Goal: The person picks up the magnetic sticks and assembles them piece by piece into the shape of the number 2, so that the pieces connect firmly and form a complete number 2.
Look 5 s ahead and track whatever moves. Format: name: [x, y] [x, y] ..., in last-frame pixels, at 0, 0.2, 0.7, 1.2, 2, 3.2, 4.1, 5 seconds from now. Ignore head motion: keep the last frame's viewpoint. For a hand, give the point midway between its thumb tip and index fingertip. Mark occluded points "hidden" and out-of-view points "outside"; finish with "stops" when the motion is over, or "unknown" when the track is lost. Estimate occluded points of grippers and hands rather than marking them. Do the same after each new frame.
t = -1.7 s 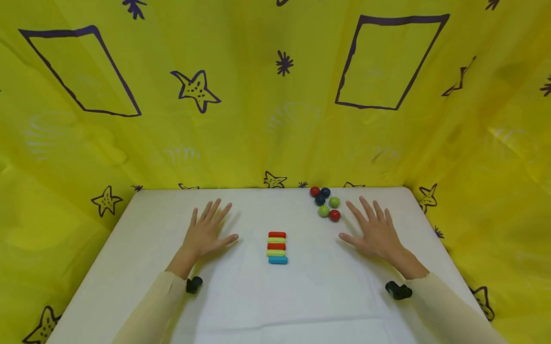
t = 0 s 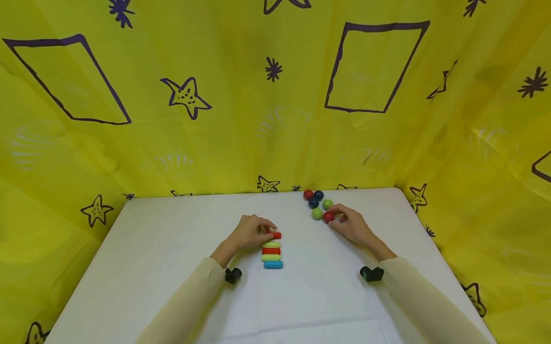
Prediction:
red magnetic stick: [274, 235] [274, 234] [273, 234] [275, 232] [291, 230] [309, 230] [310, 231] [314, 230]
red magnetic ball: [328, 217] [328, 217] [327, 217] [327, 221] [323, 226] [322, 227] [323, 227] [329, 228]
left hand: [279, 234] [279, 236] [278, 236] [280, 234] [296, 232] [315, 231] [315, 221] [323, 214]
right hand: [333, 218] [332, 218] [332, 218] [331, 222] [325, 228] [324, 230] [326, 229] [332, 230]

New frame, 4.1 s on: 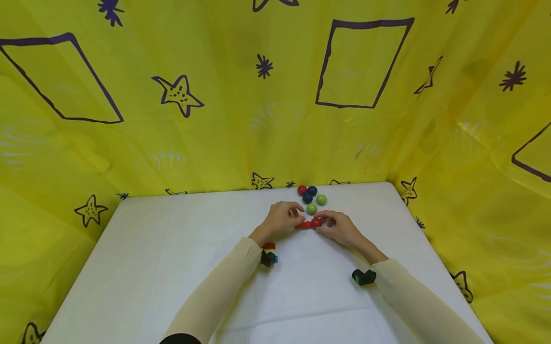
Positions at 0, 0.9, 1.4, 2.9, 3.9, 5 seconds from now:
red magnetic stick: [304, 226] [309, 225] [309, 224] [308, 222] [290, 219] [281, 210]
red magnetic ball: [317, 222] [322, 222] [323, 222] [322, 220] [303, 217] [294, 208]
green magnetic ball: [311, 208] [312, 208] [309, 208] [294, 223] [276, 220] [268, 210]
left hand: [309, 216] [317, 209] [315, 209] [301, 224] [281, 221] [272, 210]
right hand: [320, 224] [325, 224] [325, 224] [324, 221] [307, 218] [297, 208]

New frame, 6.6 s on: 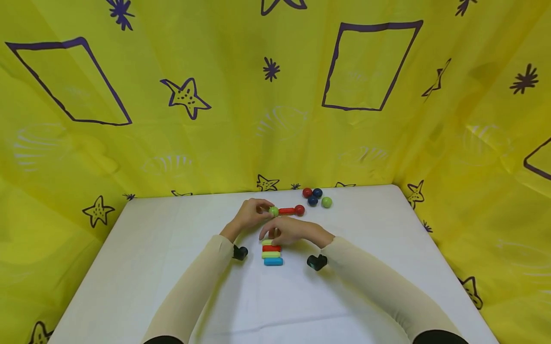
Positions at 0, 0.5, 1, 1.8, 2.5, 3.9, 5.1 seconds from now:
pale yellow magnetic stick: [269, 243] [270, 242] [275, 237] [296, 232] [306, 228] [303, 222] [303, 223]
right hand: [270, 243] [271, 244] [277, 239] [300, 233] [308, 226] [307, 220] [306, 222]

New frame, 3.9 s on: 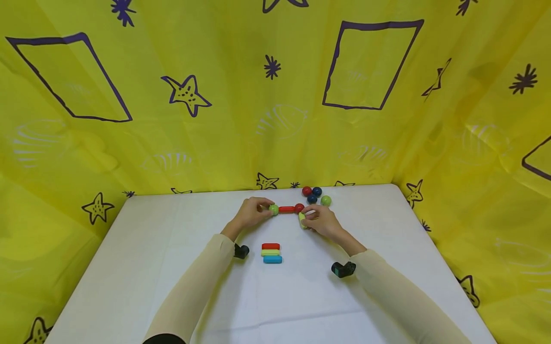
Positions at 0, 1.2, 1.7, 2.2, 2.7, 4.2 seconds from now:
right hand: [306, 219] [305, 221] [316, 215] [331, 208] [330, 200] [330, 202]

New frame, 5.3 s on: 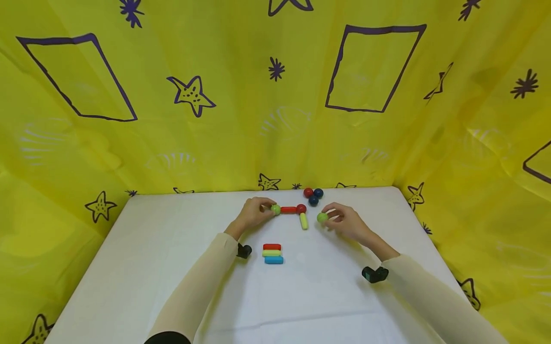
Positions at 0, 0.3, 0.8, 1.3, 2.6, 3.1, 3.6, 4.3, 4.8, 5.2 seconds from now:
green magnetic ball: [323, 218] [315, 225] [309, 232] stops
left hand: [280, 210] [280, 209] [280, 210] [280, 210] [306, 220] stops
right hand: [327, 219] [320, 227] [313, 233] stops

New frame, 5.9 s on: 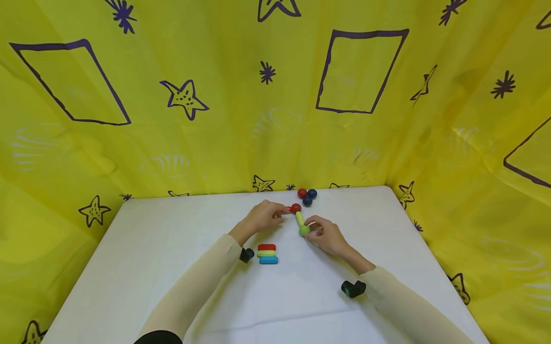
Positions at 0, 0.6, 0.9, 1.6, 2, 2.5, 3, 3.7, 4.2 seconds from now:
red magnetic stick: [267, 247] [267, 247] [267, 247] [268, 244] [269, 244] [268, 242] [272, 236] [287, 229] [292, 230]
left hand: [290, 218] [278, 234] [273, 243] [272, 245] [273, 246] [272, 245] [277, 238] [292, 232] [296, 232]

